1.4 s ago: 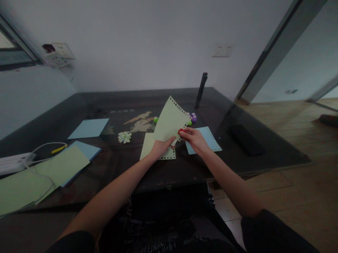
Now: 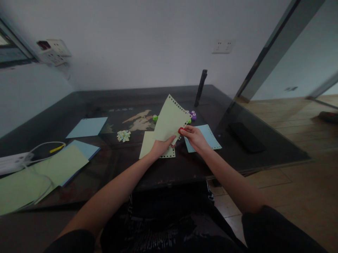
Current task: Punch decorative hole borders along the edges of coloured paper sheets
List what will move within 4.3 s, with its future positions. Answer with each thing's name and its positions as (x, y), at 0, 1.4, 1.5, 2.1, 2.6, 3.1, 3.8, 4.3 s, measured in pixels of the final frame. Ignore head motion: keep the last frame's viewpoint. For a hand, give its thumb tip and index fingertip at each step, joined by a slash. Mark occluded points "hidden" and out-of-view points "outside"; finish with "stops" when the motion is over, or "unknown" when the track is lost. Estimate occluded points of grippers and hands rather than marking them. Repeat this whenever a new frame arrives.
light green punched paper sheet: (170, 119) (167, 118) (165, 118) (165, 115) (165, 115) (162, 115) (162, 114) (166, 116)
red craft punch: (181, 131) (180, 133) (179, 132) (181, 131) (180, 131) (184, 130) (196, 115) (198, 120)
left hand: (175, 136)/(175, 135) (172, 134)/(174, 137) (171, 134)/(174, 138) (170, 132)/(173, 136) (171, 133)/(173, 136) (169, 133)/(170, 130) (167, 131)/(166, 136) (168, 131)/(165, 132)
right hand: (180, 131)/(182, 130) (178, 133)/(178, 131) (179, 131)/(177, 131) (180, 128)/(180, 131) (180, 129)/(179, 131) (180, 131)/(179, 127) (194, 115)/(195, 114) (194, 122)/(195, 120)

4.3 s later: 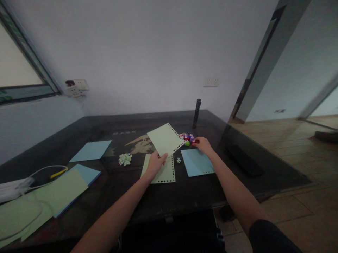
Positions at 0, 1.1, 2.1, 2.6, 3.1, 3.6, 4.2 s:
light green punched paper sheet: (166, 140) (175, 144) (200, 158) (200, 161) stops
left hand: (168, 154)/(165, 155) (166, 151)/(166, 154) (187, 160)/(189, 161) (187, 164)/(189, 160) (184, 155)/(185, 149) (181, 150)/(182, 147) (183, 151)/(185, 149)
right hand: (193, 145)/(193, 143) (187, 142)/(189, 141) (209, 154)/(208, 150) (209, 158)/(208, 157) (211, 155)/(210, 151) stops

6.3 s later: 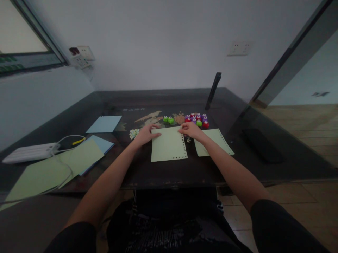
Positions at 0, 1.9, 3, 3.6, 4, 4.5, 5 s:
light green punched paper sheet: (169, 143) (174, 117) (199, 110) (198, 111) (199, 107) (195, 110) (193, 111)
green craft punch: (166, 119) hidden hidden (168, 120) (184, 134) (182, 133) (182, 131)
left hand: (160, 135)/(159, 129) (159, 124)/(161, 127) unknown
right hand: (178, 132)/(182, 132) (181, 126)/(181, 126) (197, 125)/(197, 123) (194, 127)/(194, 124) (196, 124)/(196, 123) (192, 127)/(192, 124) (190, 128)/(190, 125)

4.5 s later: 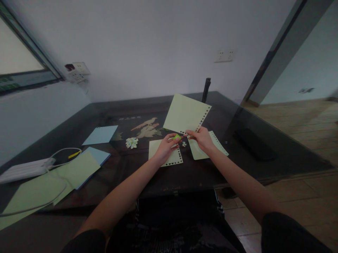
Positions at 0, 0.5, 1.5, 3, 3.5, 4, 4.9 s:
light green punched paper sheet: (186, 115) (185, 116) (181, 120) stops
right hand: (186, 131)/(186, 129) (184, 132)/(184, 129) (183, 135)/(183, 133) (183, 136)/(185, 138) stops

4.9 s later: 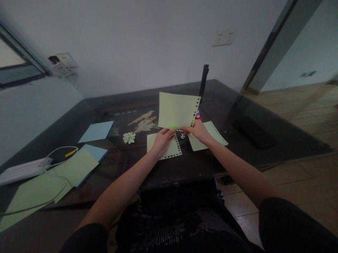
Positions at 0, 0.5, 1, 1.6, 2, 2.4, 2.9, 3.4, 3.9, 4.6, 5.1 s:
light green punched paper sheet: (178, 111) (178, 111) (178, 110) (178, 109) (178, 109) (178, 109) (180, 109) (180, 111) (180, 111) (188, 104) (188, 104)
green craft punch: (173, 128) (173, 128) (173, 128) (171, 127) (172, 127) (172, 127) (173, 127) (172, 127) (176, 129) (180, 133) (181, 132)
left hand: (175, 129)/(172, 131) (175, 129)/(172, 131) (175, 128)/(173, 131) (174, 128)/(173, 129) (174, 128)/(173, 128) (173, 128)/(173, 129) (175, 128)/(174, 130) (175, 129)/(175, 129) (178, 130)/(177, 130) (185, 136)/(184, 131) (182, 133)/(183, 131)
right hand: (180, 128)/(183, 130) (180, 128)/(182, 130) (180, 128)/(182, 130) (179, 127)/(180, 129) (179, 127)/(180, 129) (179, 127)/(180, 129) (180, 127)/(181, 120) (180, 126)/(180, 121) (181, 126)/(181, 121) (187, 120)/(187, 118) (186, 119)/(187, 119)

